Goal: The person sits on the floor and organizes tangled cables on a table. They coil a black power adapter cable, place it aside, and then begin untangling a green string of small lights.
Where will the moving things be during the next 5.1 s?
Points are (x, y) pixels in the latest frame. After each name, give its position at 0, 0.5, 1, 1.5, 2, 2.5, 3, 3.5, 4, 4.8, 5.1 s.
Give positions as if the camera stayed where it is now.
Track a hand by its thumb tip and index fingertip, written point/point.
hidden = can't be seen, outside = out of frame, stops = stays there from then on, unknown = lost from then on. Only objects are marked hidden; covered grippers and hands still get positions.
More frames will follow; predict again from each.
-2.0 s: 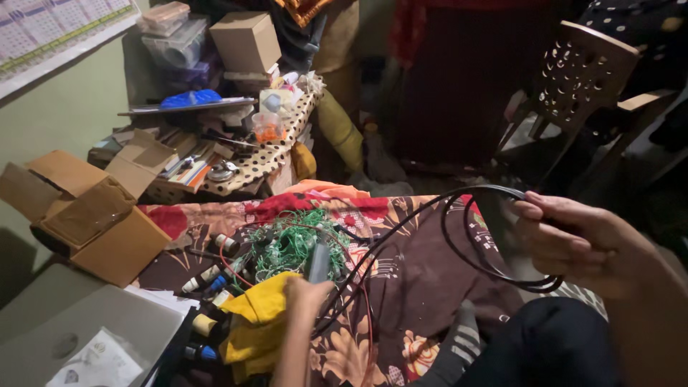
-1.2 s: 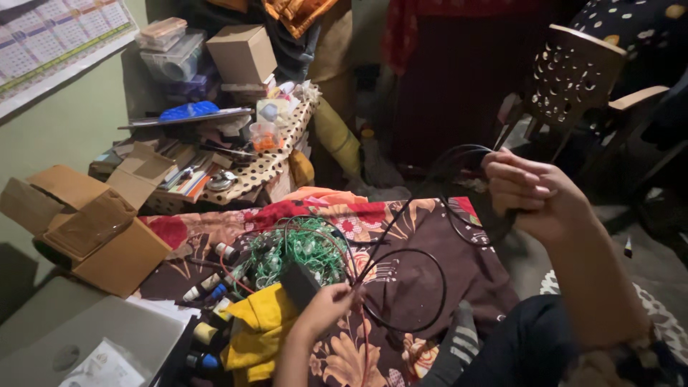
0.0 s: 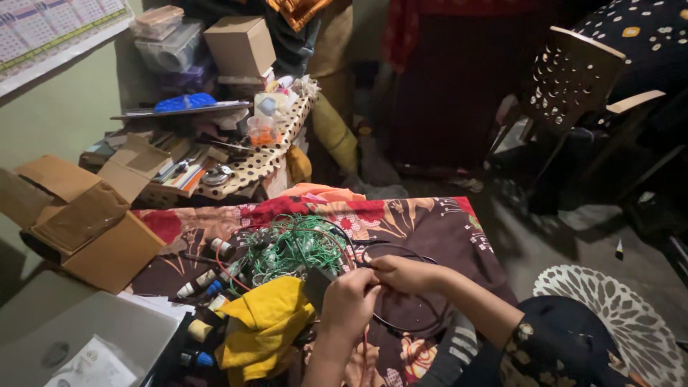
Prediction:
black power adapter with cable: (317, 288) (357, 279) (338, 228) (357, 189) (372, 113) (389, 239) (372, 202) (367, 223) (382, 260) (403, 238) (406, 236)
left hand: (382, 286)/(375, 280) (339, 265)/(345, 242) (325, 249)/(312, 225) (334, 265)/(326, 261) (299, 260)/(297, 267) (360, 294)/(348, 286) (244, 222)/(251, 217) (243, 220)/(240, 216) (294, 259)/(291, 248) (413, 286)/(409, 274) (423, 295)/(423, 264)
right hand: (371, 275)/(371, 281) (393, 238)/(393, 255) (445, 193)/(453, 224) (460, 88)/(480, 119) (396, 28)/(407, 36) (376, 153)/(391, 169) (452, 163)/(463, 186) (437, 198)/(447, 218) (420, 231)/(423, 247) (417, 243)/(413, 256) (419, 243)/(411, 257)

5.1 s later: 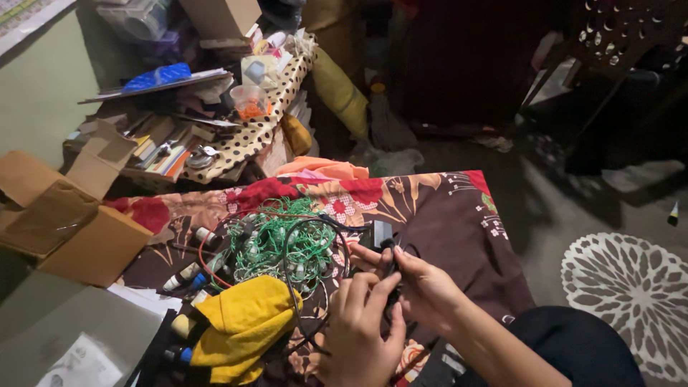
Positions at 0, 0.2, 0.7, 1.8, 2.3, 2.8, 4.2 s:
black power adapter with cable: (378, 239) (373, 240) (371, 242) (376, 238) (367, 245) (357, 254) (355, 258)
left hand: (396, 310)/(394, 276) (391, 308)/(385, 281) (368, 291)/(362, 283) (412, 340)/(392, 305) (374, 297)/(358, 296) (371, 315)/(361, 302) (366, 327)/(370, 296)
right hand: (397, 244)/(385, 264) (390, 252)/(356, 262) (387, 256)/(381, 272) (397, 248)/(390, 265) (382, 258)/(376, 277) (370, 273)/(364, 298) (377, 269)/(377, 291)

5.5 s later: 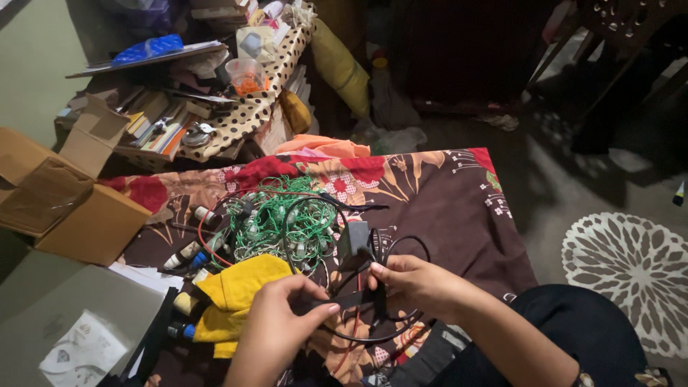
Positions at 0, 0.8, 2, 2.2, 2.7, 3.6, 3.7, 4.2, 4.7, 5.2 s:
black power adapter with cable: (356, 244) (362, 243) (363, 241) (364, 241) (368, 238) (368, 243) (371, 242) stops
left hand: (333, 308)/(322, 299) (400, 342)/(403, 325) (411, 320)/(386, 308) (407, 315)/(381, 308) (341, 301)/(324, 300) (360, 286)/(356, 282) (360, 296)/(360, 282) (405, 304)/(383, 278) (378, 286)/(374, 274) (377, 295)/(361, 268)
right hand: (373, 265)/(374, 286) (372, 262)/(364, 279) (376, 256)/(364, 274) (376, 257)/(362, 275) (383, 251)/(369, 270) (378, 256)/(372, 274) (381, 255)/(373, 270) (390, 246)/(380, 260) (380, 254)/(374, 268) (374, 256)/(376, 272)

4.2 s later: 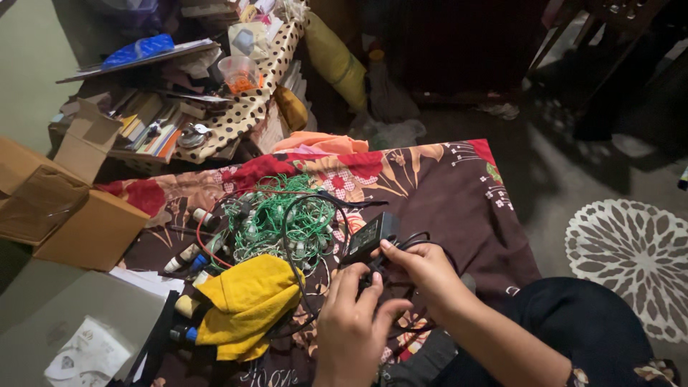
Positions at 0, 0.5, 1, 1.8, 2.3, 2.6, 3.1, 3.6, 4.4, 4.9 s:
black power adapter with cable: (371, 238) (369, 240) (368, 237) (380, 239) (361, 265) (349, 269) (328, 259) (299, 242) (388, 179) (411, 173)
left hand: (401, 303)/(378, 278) (374, 286)/(370, 274) (373, 295)/(356, 268) (343, 270)/(344, 262) (377, 296)/(347, 230) (364, 292)/(351, 242) (359, 278)/(325, 230) (338, 236)/(287, 230) (366, 299)/(359, 285) (277, 256)/(274, 240)
right hand: (385, 245)/(376, 259) (376, 253)/(371, 268) (370, 256)/(373, 271) (419, 217)/(433, 245) (389, 278)/(401, 281) (402, 281)/(397, 280) (397, 205)/(386, 246) (401, 241)/(414, 256) (385, 208)/(363, 205) (399, 194)/(388, 195)

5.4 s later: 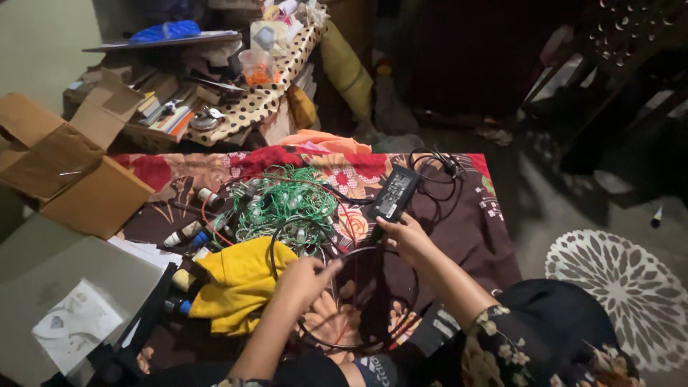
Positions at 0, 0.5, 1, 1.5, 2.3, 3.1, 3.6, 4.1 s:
black power adapter with cable: (394, 196) (387, 205) (373, 208) (378, 209) (374, 209) (384, 208) (379, 217) (376, 218)
yellow cloth: (239, 284) (239, 284) (223, 266) (222, 241) (244, 240) stops
left hand: (340, 266)/(323, 273) (330, 231)/(314, 238) (316, 262)/(302, 246) (267, 241)/(273, 237) (220, 213)/(217, 196) (302, 223)/(311, 223) (323, 238)/(328, 235) (347, 286)/(347, 281)
right hand: (381, 220)/(381, 215) (391, 231)/(394, 226) (370, 232)/(370, 228) (423, 192)/(427, 191) (352, 265)/(346, 251) (366, 253)/(354, 242) (370, 218)/(360, 188) (361, 319)/(361, 286)

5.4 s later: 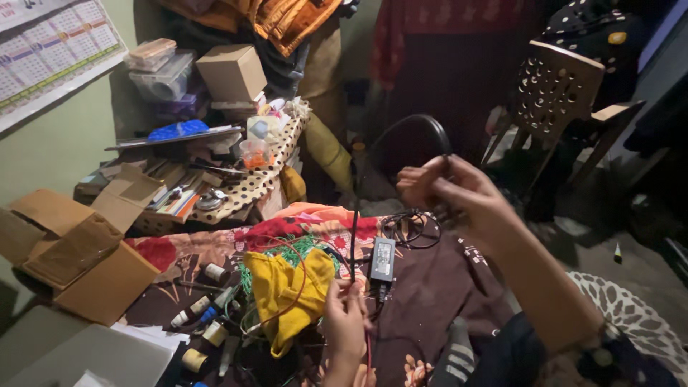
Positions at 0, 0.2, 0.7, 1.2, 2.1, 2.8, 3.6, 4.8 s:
black power adapter with cable: (382, 261) (382, 264) (382, 264) (375, 261) (377, 253) (367, 265) (376, 259) (388, 245)
left hand: (357, 284)/(361, 290) (348, 291)/(347, 298) (334, 311)/(331, 309) (356, 292)/(354, 295) (362, 305)/(353, 303) (336, 303)/(330, 306) (350, 293)/(349, 295) (341, 287)/(375, 291)
right hand: (435, 184)/(421, 175) (379, 244)/(366, 240) (357, 315)/(360, 331) (400, 253)/(397, 272) (371, 277)/(373, 271) (460, 157)/(459, 166) (400, 196)/(395, 208) (392, 258)/(398, 270)

